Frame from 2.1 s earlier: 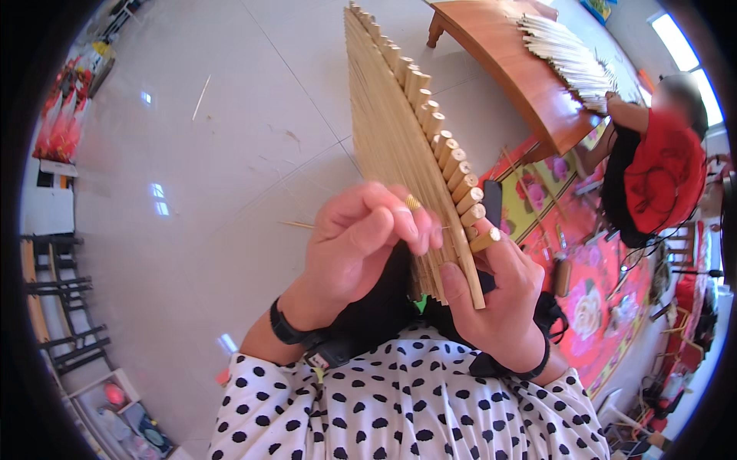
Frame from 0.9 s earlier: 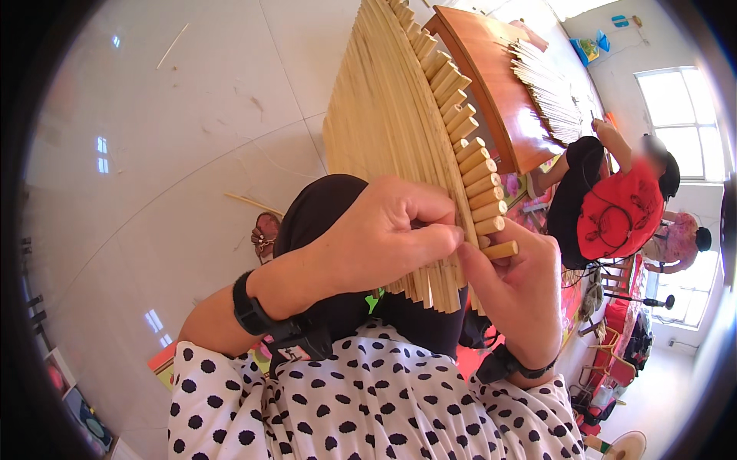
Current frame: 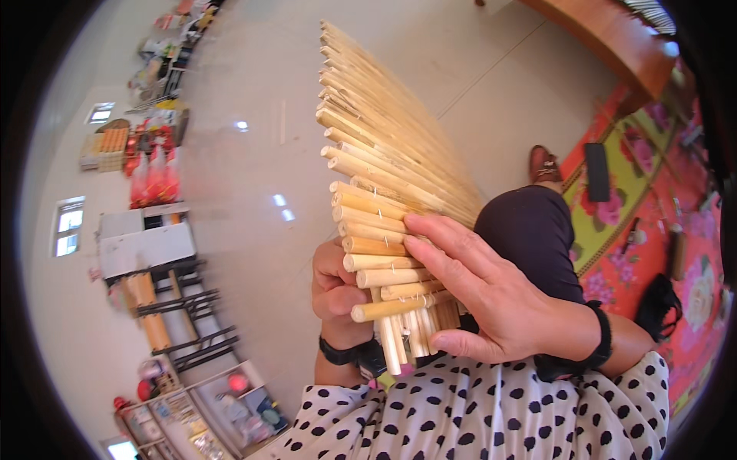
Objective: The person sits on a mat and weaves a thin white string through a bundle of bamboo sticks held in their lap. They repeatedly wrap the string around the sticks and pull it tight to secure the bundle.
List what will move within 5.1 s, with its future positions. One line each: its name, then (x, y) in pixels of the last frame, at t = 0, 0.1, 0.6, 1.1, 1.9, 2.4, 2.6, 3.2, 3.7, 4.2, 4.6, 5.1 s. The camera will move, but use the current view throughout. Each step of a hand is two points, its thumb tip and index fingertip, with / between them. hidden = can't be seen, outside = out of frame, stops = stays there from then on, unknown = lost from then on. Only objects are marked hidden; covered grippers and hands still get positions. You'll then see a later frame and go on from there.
bamboo stick panel: (394, 195) (387, 194) (392, 190) (395, 184) (387, 206) (441, 172) (473, 143) (456, 153) (468, 182) stops
thin white string: hidden hidden hidden hidden hidden hidden hidden (523, 223) (386, 317) (344, 281) (427, 318) (350, 317)
left hand: (355, 296)/(370, 293) (339, 303)/(358, 298) (343, 308)/(362, 306) (353, 297)/(369, 301) (356, 303)/(369, 314) (425, 240)/(428, 269) (490, 231)/(481, 264) (491, 226)/(480, 244) (342, 324)/(348, 322) (294, 213)/(290, 213) (280, 206)/(287, 209) (169, 271)/(215, 225)
right hand: (430, 346)/(413, 237) (426, 347)/(403, 243) (415, 347)/(387, 233) (411, 335)/(394, 206) (450, 396)/(396, 271) (455, 359)/(482, 219) (490, 294)/(532, 205) (545, 250)/(559, 213) (549, 293)/(592, 235) outside unknown

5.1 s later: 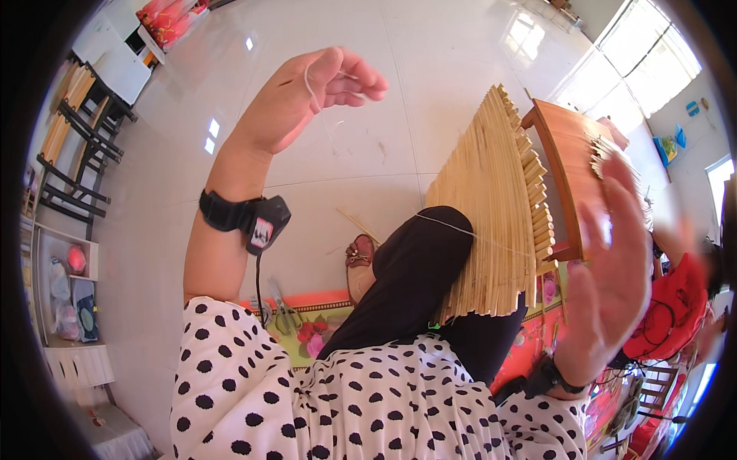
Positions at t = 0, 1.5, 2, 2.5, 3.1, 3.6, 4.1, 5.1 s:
thin white string: (443, 224) (384, 158) (529, 144) (500, 143) (507, 139) (490, 166) (474, 253) (422, 210)
right hand: (570, 266)/(608, 174) (505, 155)/(480, 151) (558, 123)/(529, 119) (519, 122)/(490, 122) (527, 121)/(503, 120) (505, 173)/(480, 161) (516, 186)/(508, 191) (491, 296)/(506, 272)

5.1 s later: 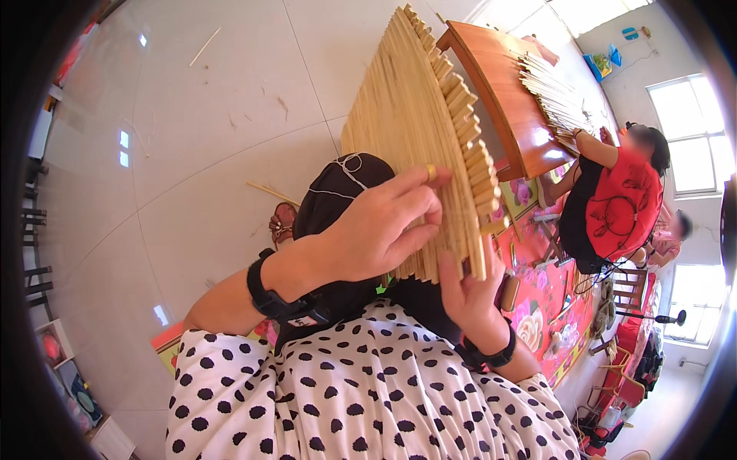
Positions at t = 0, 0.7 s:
bamboo stick panel: (417, 138) (421, 107)
thin white string: (348, 175) (477, 159)
left hand: (428, 226)/(428, 217) (440, 170)/(449, 161)
right hand: (446, 249)/(456, 220) (490, 194)/(499, 180)

